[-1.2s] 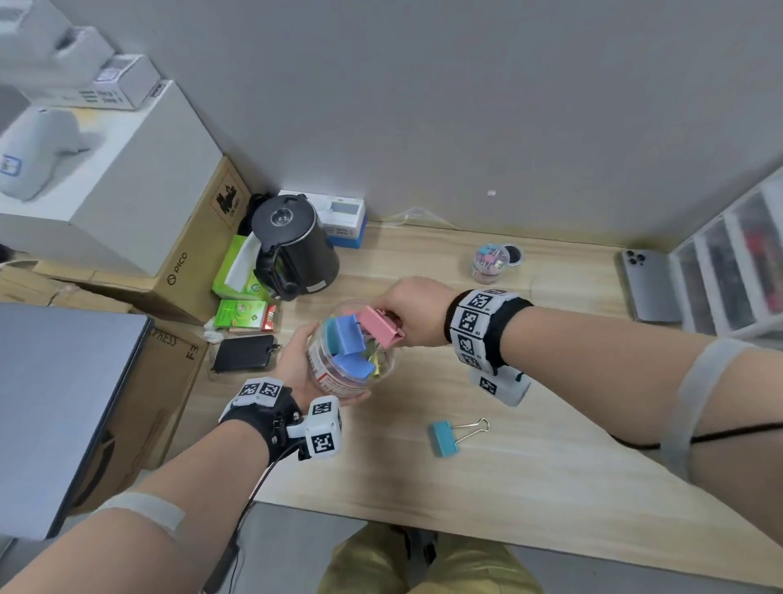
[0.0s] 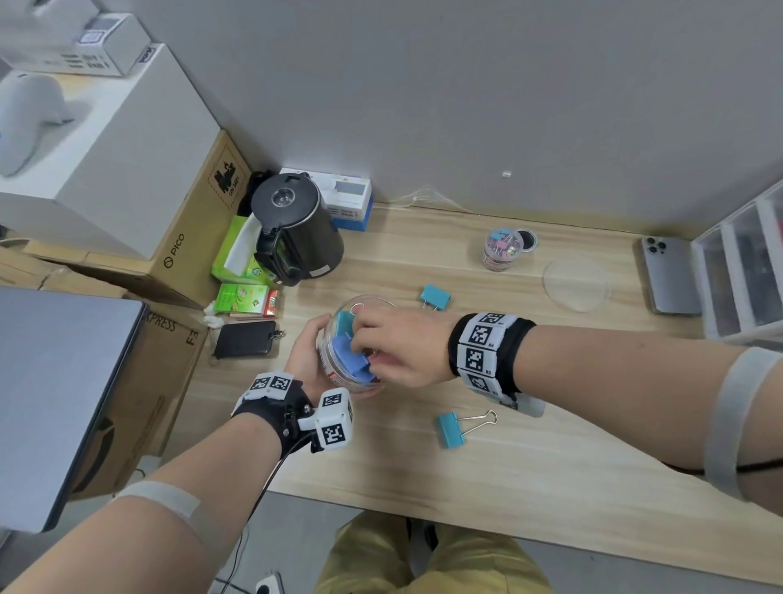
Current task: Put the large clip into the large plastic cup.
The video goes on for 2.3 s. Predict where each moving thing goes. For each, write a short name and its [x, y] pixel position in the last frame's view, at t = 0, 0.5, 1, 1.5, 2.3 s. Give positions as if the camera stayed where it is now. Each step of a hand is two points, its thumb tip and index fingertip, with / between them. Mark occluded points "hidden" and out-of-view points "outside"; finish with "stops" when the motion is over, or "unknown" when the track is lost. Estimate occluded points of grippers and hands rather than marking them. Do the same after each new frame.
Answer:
large clear plastic cup of binder clips: [352, 348] [353, 331] [358, 339] [361, 344] [352, 322]
large pink binder clip: hidden hidden [386, 342] [388, 349] [376, 325]
large teal binder clip: [453, 429] [453, 429] [453, 429] [442, 401] [429, 324]
left hand: [340, 316]/[370, 331] [338, 298]/[372, 312] [328, 314]/[362, 331] [332, 320]/[367, 336] [322, 302]/[358, 317]
right hand: [375, 362]/[365, 352] [381, 337]/[361, 309] [451, 347]/[437, 338] [463, 401]/[423, 381] [440, 330]/[432, 318]

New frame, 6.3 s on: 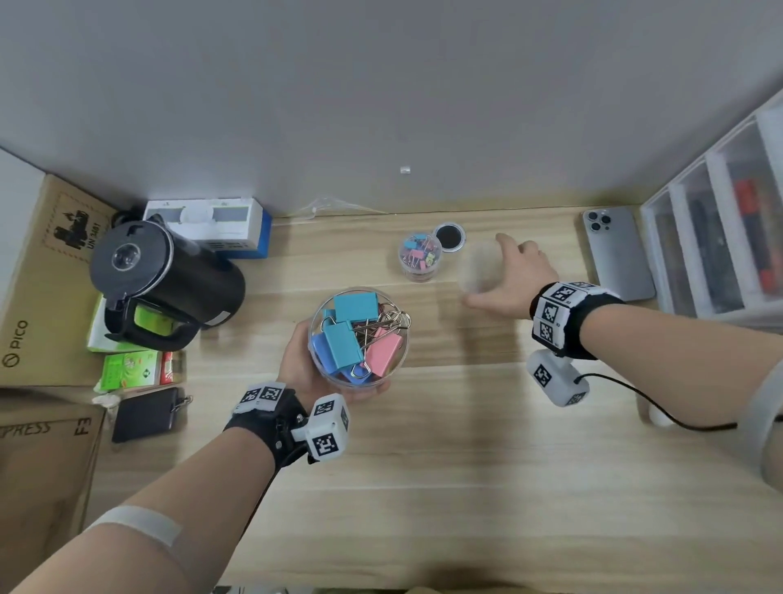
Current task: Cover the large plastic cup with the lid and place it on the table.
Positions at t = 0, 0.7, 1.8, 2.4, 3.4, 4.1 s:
large clear plastic cup of binder clips: [358, 338] [341, 353] [380, 350] [423, 323] [442, 331] [449, 308]
round clear plastic lid: [487, 269] [330, 347] [387, 338] [423, 315] [445, 327] [453, 302]
left hand: [323, 304]/[352, 332] [309, 332]/[360, 339] [343, 322]/[386, 326] [431, 377]/[396, 341] [452, 370]/[445, 298] [442, 364]/[437, 296]
right hand: [463, 300]/[498, 239] [310, 384]/[368, 317] [357, 301]/[396, 339] [399, 347]/[426, 278] [427, 371]/[453, 281] [431, 336]/[468, 260]

